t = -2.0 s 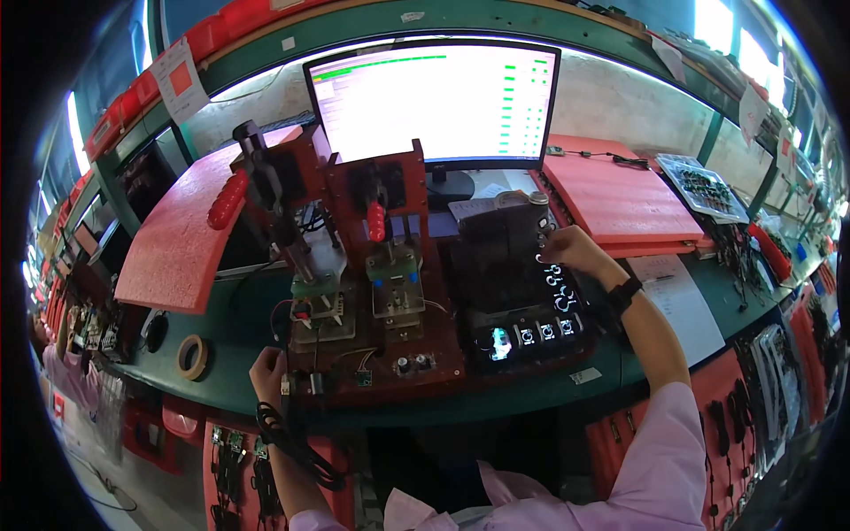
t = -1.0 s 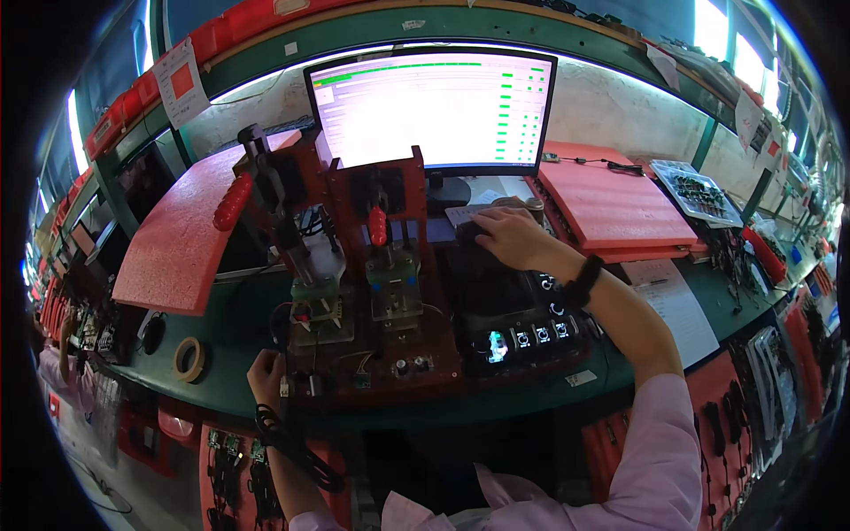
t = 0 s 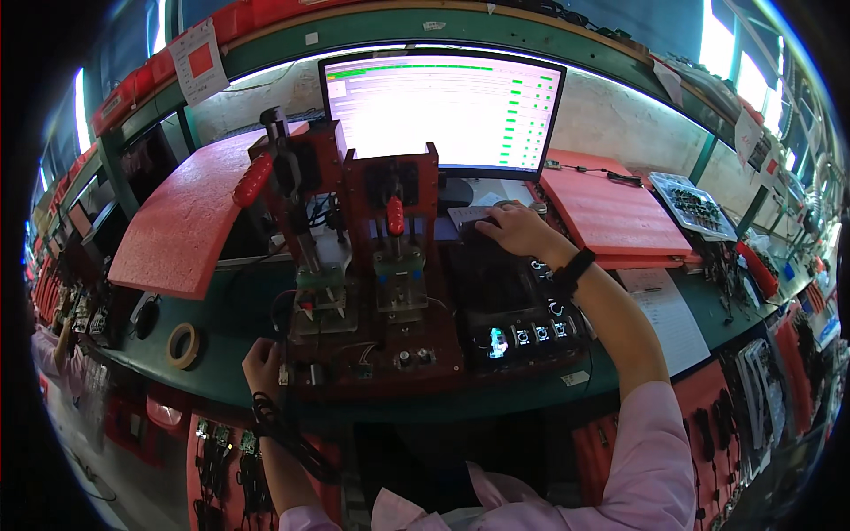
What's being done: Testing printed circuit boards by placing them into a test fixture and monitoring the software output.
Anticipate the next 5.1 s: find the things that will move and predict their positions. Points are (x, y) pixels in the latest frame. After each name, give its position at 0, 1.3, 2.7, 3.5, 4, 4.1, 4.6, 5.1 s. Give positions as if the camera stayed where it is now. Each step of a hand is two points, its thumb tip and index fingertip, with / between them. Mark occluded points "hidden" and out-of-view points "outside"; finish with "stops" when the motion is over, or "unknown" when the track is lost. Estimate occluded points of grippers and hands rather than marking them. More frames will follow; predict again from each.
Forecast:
right hand: (477, 229)/(490, 212) (453, 240)/(473, 222) (451, 222)/(468, 227) stops

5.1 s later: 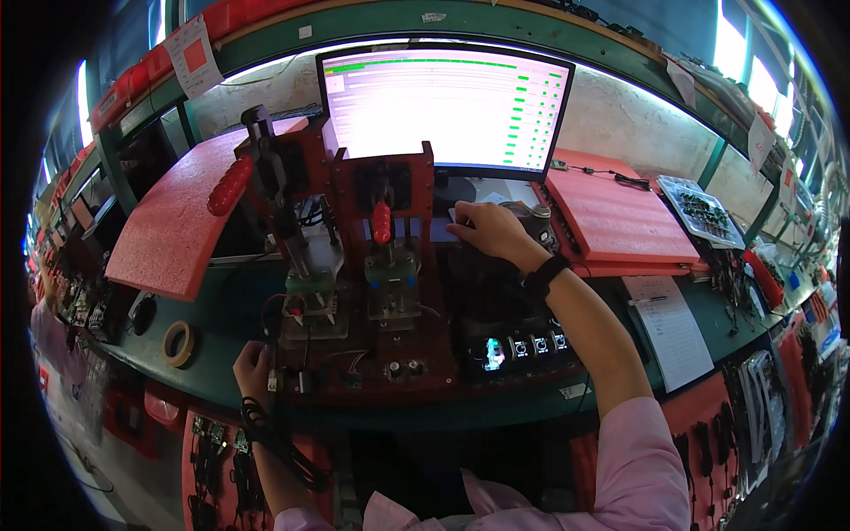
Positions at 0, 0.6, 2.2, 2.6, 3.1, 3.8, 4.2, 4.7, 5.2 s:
left hand: (264, 347)/(265, 350) (265, 347)/(265, 350) (269, 341)/(269, 344) (266, 344)/(267, 348) (265, 348)/(264, 351) (246, 347)/(248, 347) (238, 347)/(241, 345) (249, 347)/(251, 347) (258, 348)/(259, 352)
right hand: (450, 228)/(466, 225) (450, 228)/(466, 225) (601, 355)/(609, 327) (616, 349)/(623, 322) (611, 343)/(616, 322) (625, 355)/(629, 343) (577, 407)/(589, 380) (571, 423)/(576, 401) (613, 351)/(626, 326)

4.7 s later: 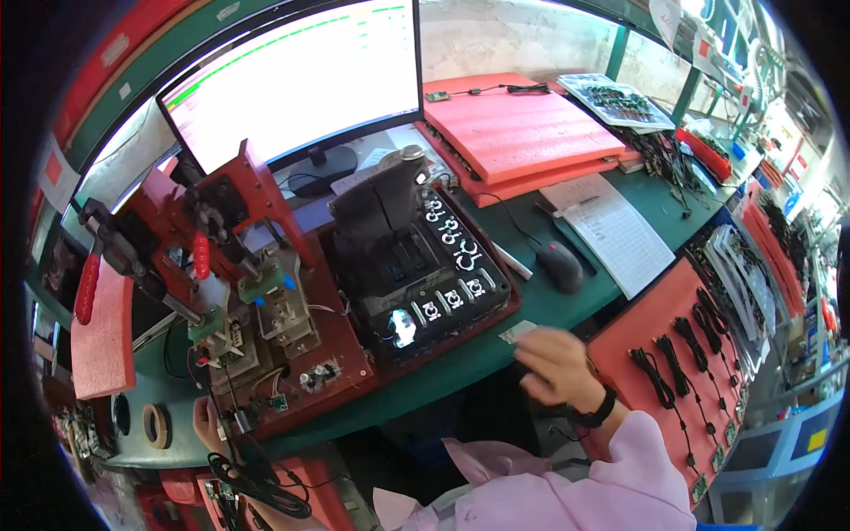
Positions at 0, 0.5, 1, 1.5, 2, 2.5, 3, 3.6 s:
right hand: (526, 368)/(521, 344) (552, 273)/(557, 242) (554, 272)/(553, 246) unknown

